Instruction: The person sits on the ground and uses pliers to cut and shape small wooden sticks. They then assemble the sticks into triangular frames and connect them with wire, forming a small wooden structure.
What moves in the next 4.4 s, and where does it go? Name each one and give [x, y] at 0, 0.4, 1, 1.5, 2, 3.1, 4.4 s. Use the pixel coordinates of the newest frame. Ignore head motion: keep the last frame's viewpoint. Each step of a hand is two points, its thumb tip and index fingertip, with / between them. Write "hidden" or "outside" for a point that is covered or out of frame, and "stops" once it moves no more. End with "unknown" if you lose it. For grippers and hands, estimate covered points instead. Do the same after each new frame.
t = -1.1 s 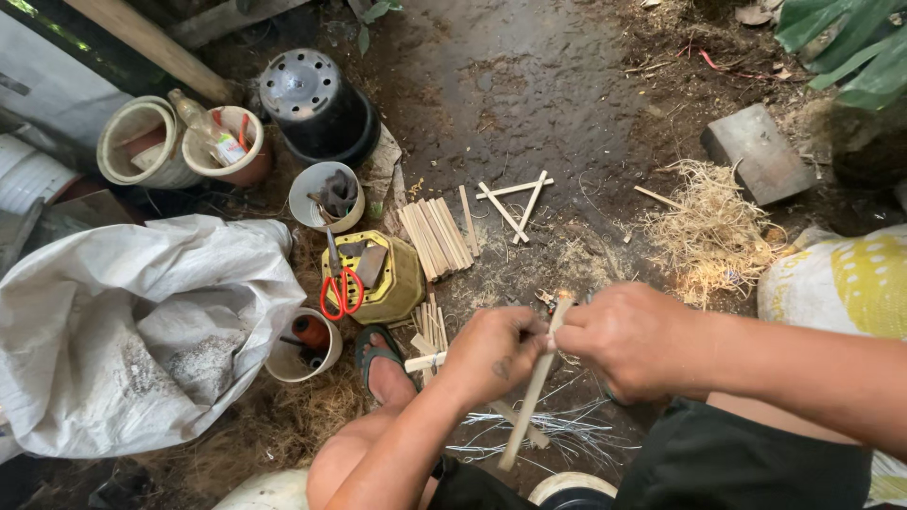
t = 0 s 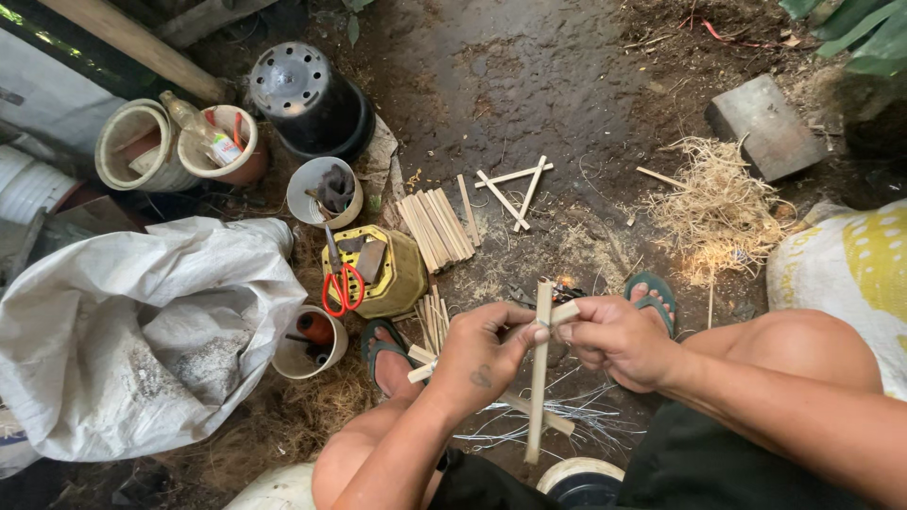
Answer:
triangular wooden stick frame: [507, 360] [507, 343] [472, 315] [472, 309] [469, 311] [475, 312] [464, 303]
left hand: [542, 329]/[538, 319] [544, 307]/[527, 310] [503, 292]/[501, 270] [504, 284]/[501, 276] [501, 279]/[497, 276] [509, 282]/[505, 276] [496, 270]/[487, 269]
right hand: [566, 331]/[552, 333] [564, 316]/[556, 320] [522, 292]/[519, 279] [512, 277]/[523, 275] [521, 271]/[522, 286] [521, 270]/[525, 267] [518, 277]/[517, 252]

